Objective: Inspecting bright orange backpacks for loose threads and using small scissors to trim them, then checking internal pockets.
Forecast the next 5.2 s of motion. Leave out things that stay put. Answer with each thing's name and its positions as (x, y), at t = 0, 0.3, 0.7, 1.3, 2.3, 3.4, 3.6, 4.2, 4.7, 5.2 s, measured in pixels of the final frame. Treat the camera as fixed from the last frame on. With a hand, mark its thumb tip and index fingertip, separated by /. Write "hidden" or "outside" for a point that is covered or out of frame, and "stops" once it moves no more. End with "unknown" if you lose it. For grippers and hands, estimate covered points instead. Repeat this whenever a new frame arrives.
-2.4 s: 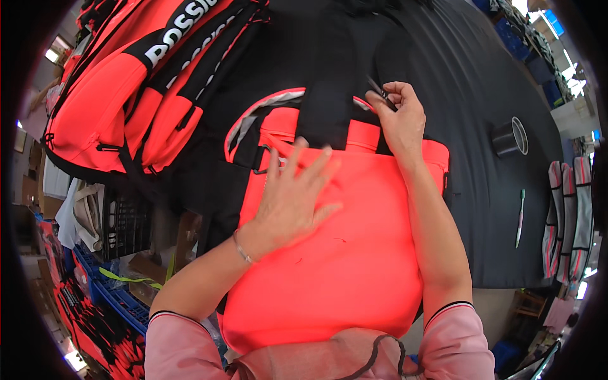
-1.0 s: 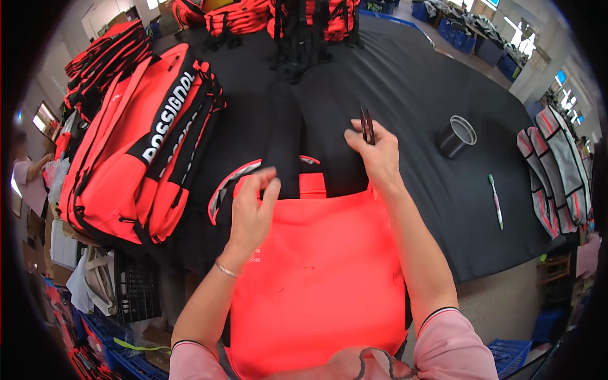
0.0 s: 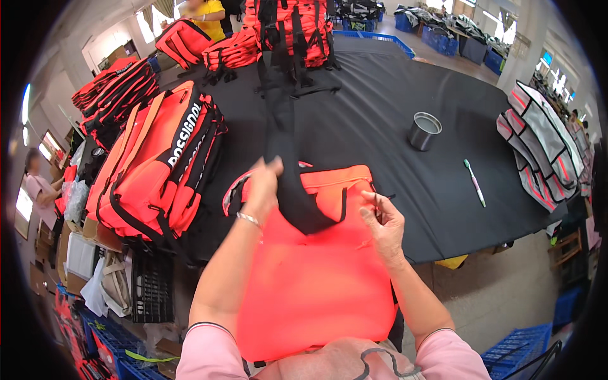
bright orange HERO backpack: (315, 258) (316, 255) (313, 256) (314, 261) (317, 259) (317, 257) (316, 257) (317, 261) (315, 273) (314, 275)
small black thread snips: (379, 205) (381, 197) (358, 205) (338, 228) (363, 268) (365, 273) (363, 271) (393, 257) (371, 295) (361, 285)
left hand: (283, 155)/(281, 151) (305, 202)/(298, 189) (333, 249)/(332, 229) (331, 266)/(331, 253) (332, 273)/(335, 267) (332, 280)/(336, 273) (333, 279)/(338, 271) (325, 319)/(331, 305) (329, 366)/(332, 357) (337, 352)/(335, 341)
right hand: (361, 210)/(364, 195) (365, 192)/(363, 198) (344, 208)/(347, 213) (326, 240)/(329, 248) (361, 270)/(368, 265) (359, 276)/(368, 270) (362, 273)/(368, 269) (389, 259)/(391, 254) (358, 302)/(358, 300) (342, 296)/(349, 296)

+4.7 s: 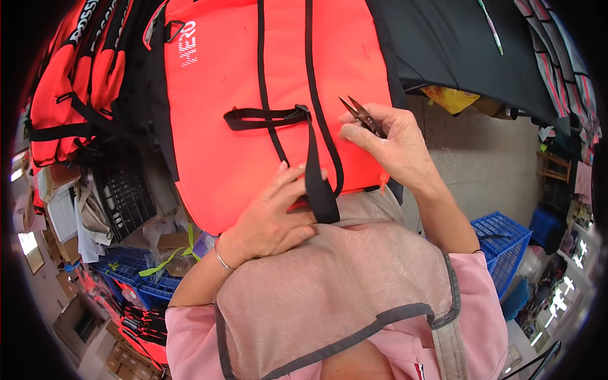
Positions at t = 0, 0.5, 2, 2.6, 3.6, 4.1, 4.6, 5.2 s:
bright orange HERO backpack: (277, 90) (274, 91) (273, 77) (260, 78) (261, 81) stops
small black thread snips: (364, 117) (347, 101) (335, 105) (324, 143) (319, 140) (322, 135) (318, 143) (323, 88)
left hand: (316, 231)/(319, 216) (325, 208)/(319, 192) (302, 164)/(293, 140) (308, 160)/(308, 149) (311, 164)/(312, 148) (311, 161)/(310, 147) (315, 167)/(315, 148) (324, 195)/(277, 119)
right hand: (345, 127)/(345, 125) (320, 119)/(331, 119) (306, 117)/(313, 112) (333, 151)/(328, 128) (339, 141)/(331, 131) (338, 142)/(331, 121) (343, 143)/(329, 130) (299, 116)/(307, 89)

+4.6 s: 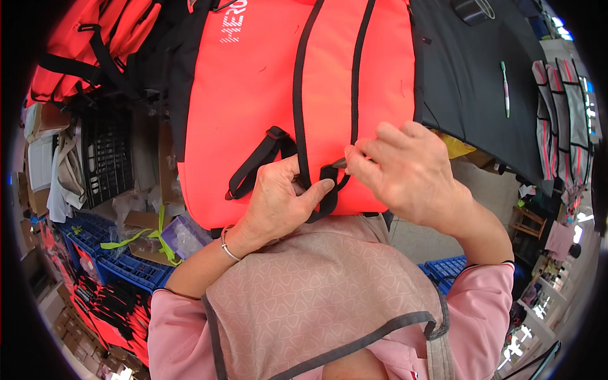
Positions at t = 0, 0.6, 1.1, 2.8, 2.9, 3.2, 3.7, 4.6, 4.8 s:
small black thread snips: (342, 162) (357, 112) (367, 119) (343, 171) (341, 173) (405, 140) (342, 170) (342, 194) (351, 191)
left hand: (327, 184)/(332, 165) (337, 212)/(310, 129) (322, 148)/(307, 159) (329, 147)/(323, 155) (328, 147)/(323, 154) (326, 144)/(321, 153) (332, 147)/(324, 155) (326, 144)/(321, 152) (326, 142)/(321, 150)
right hand: (365, 168)/(357, 153) (329, 131)/(339, 108) (346, 130)/(357, 116) (354, 165)/(350, 153) (353, 164)/(349, 153) (385, 129)/(387, 134) (365, 162)/(358, 153) (354, 170)/(338, 160) (349, 160)/(343, 152)

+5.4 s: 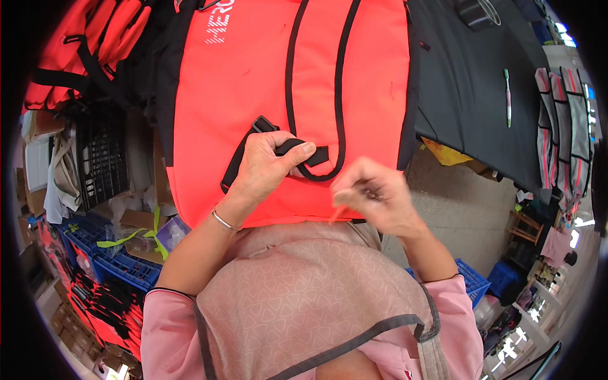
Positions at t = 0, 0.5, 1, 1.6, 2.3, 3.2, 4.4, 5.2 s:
small black thread snips: (369, 192) (332, 178) (343, 174) (350, 169) (356, 164) (349, 161) (360, 188) (353, 161)
left hand: (312, 145)/(308, 153) (315, 152)/(310, 160) (315, 163)/(305, 166) (319, 181)/(309, 177) (321, 180)/(311, 177) (320, 182)/(307, 179) (317, 166)/(308, 171) (315, 156)/(310, 159)
right hand: (332, 195)/(340, 194) (347, 168)/(343, 160) (351, 174)/(345, 164) (356, 180)/(362, 153) (360, 172)/(366, 154) (356, 170)/(359, 152) (359, 179)/(348, 159) (338, 157)/(340, 156)

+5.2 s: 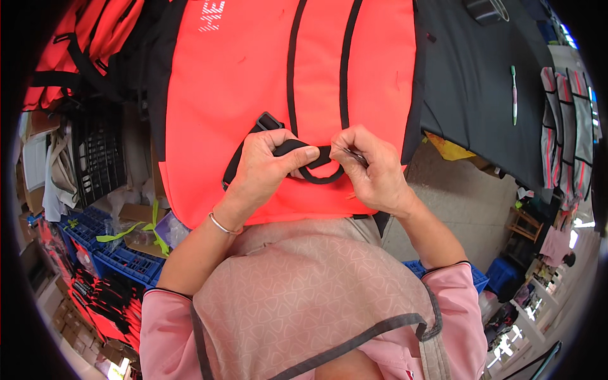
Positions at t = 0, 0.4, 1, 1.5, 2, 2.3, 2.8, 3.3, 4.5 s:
bright orange HERO backpack: (291, 84) (289, 88) (283, 79) (286, 73) (289, 77) (294, 77) (299, 79) (278, 68) (323, 78)
small black thread snips: (354, 157) (355, 211) (489, 75) outside (348, 14) (368, 4) outside outside (399, 79)
left hand: (315, 151)/(309, 153) (308, 149)/(301, 153) (338, 245)/(348, 221) (304, 48)/(301, 6) outside (254, 24)/(255, 12) (266, 10)/(256, 9) unknown
right hand: (339, 152)/(340, 151) (337, 223)/(337, 218) (464, 73)/(478, 48) outside (335, 8)/(346, 4) outside/(354, 1) outside outside (401, 77)/(401, 78)

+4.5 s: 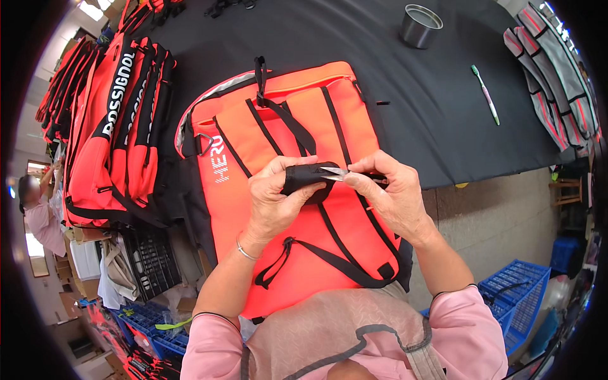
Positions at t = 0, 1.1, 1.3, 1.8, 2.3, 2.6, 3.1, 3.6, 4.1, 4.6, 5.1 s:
bright orange HERO backpack: (299, 195) (297, 203) (297, 215) (291, 212) (289, 212) (284, 211) (280, 212) stops
small black thread snips: (350, 176) (380, 169) (375, 198) (363, 279) (335, 236) (342, 247) (327, 264) (322, 265) (329, 257) (339, 258) (334, 288)
left hand: (319, 185)/(319, 171) (312, 277)/(311, 265) (298, 277)/(291, 272) (302, 275)/(298, 269) (313, 282)/(312, 260) (316, 280)/(315, 260) (318, 276)/(317, 260) (320, 276)/(317, 263) (318, 273)/(316, 258) (312, 271)/(316, 254) (305, 268)/(316, 257)
right hand: (348, 176)/(353, 172) (360, 176)/(367, 158) (359, 209)/(362, 213) (368, 279)/(361, 269) (317, 247)/(319, 215) (332, 260)/(339, 228) (339, 269)/(333, 257) (336, 263)/(332, 257) (340, 259)/(336, 251) (340, 263)/(333, 243) (338, 274)/(320, 267)

